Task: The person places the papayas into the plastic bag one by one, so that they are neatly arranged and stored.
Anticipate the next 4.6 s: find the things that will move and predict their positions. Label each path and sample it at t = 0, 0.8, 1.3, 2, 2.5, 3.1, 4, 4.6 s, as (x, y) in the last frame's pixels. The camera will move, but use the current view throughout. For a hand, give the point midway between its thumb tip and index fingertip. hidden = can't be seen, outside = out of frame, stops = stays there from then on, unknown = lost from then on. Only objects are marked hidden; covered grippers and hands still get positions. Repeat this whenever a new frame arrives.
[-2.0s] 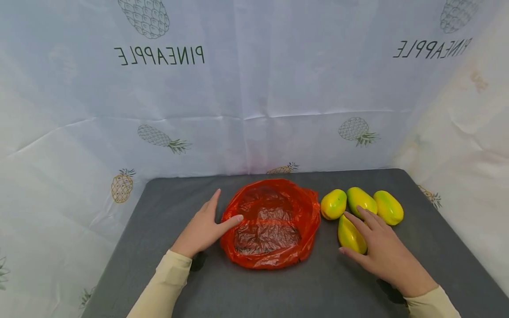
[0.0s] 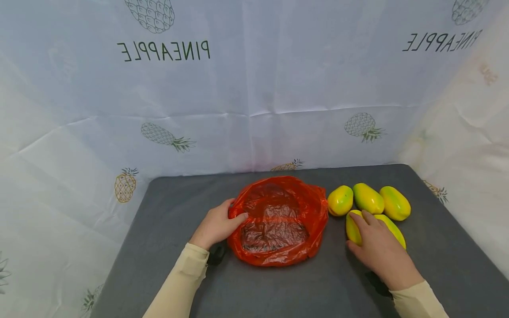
yellow-green papaya: (356, 228) (331, 197) (289, 195) (258, 202) stops
right hand: (351, 232) (324, 198) (284, 197) (251, 202) (249, 199) (250, 199) (251, 203) (309, 215)

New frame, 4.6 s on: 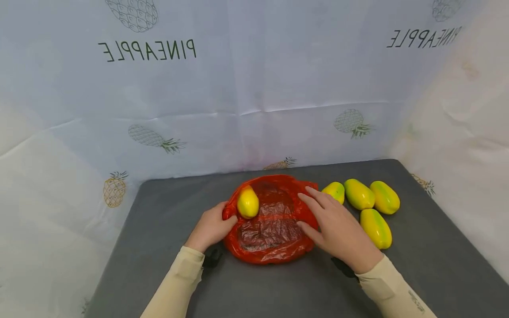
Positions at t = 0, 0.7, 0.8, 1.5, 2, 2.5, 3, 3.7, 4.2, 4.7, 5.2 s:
yellow-green papaya: (376, 229) (374, 225) (374, 225) (374, 229) (370, 222) (332, 208) (304, 199) (258, 215) (249, 224) (246, 228) (246, 229)
right hand: (300, 213) (374, 222) (374, 223) (377, 227) (369, 220) (330, 207) (301, 198) (255, 216) (247, 226) (244, 230) (242, 231)

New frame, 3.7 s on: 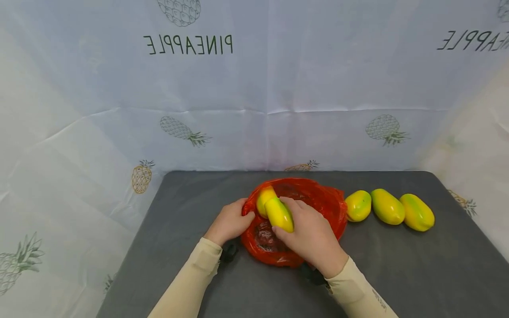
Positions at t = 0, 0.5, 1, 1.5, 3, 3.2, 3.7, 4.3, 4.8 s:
yellow-green papaya: (280, 216) (270, 225) (266, 228) (265, 229) (265, 231) (265, 231) (269, 234) stops
right hand: (277, 216) (268, 226) (264, 230) (262, 231) (261, 235) (261, 234) (273, 223) (355, 192) (404, 191)

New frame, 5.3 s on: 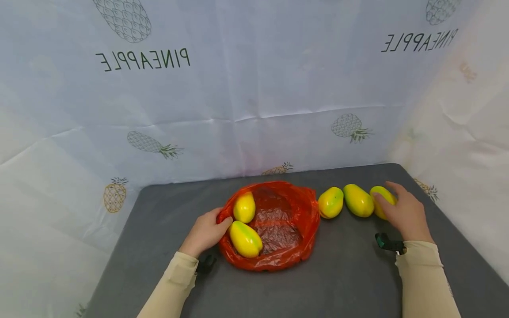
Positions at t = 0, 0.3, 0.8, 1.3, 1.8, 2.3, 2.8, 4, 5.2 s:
yellow-green papaya: (383, 201) (384, 201) (385, 202) (385, 202) (390, 200) (392, 193) (385, 190) (283, 183) (265, 198)
right hand: (387, 188) (392, 192) (392, 195) (392, 195) (398, 192) (400, 186) (389, 181) (281, 177) (262, 196)

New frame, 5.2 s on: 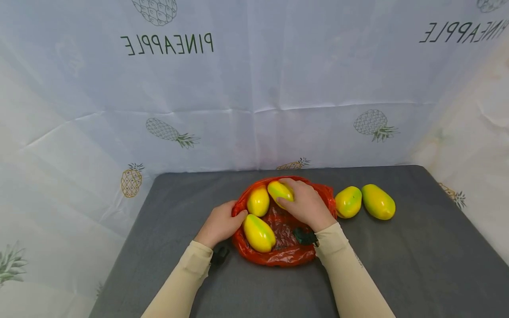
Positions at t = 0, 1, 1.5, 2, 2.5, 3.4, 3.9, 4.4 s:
right hand: (278, 191) (278, 192) (278, 192) (285, 194) (362, 184) (381, 192) stops

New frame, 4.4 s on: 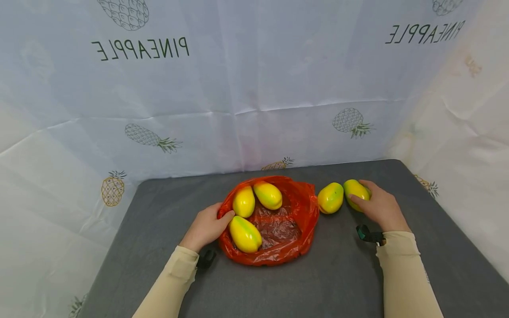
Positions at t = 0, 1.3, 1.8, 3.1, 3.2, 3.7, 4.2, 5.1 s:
yellow-green papaya: (357, 194) (362, 186) (351, 181) (291, 197) (287, 199) (272, 210) (268, 218) (265, 224)
right hand: (359, 189) (364, 180) (350, 176) (289, 195) (284, 198) (270, 211) (266, 219) (263, 226)

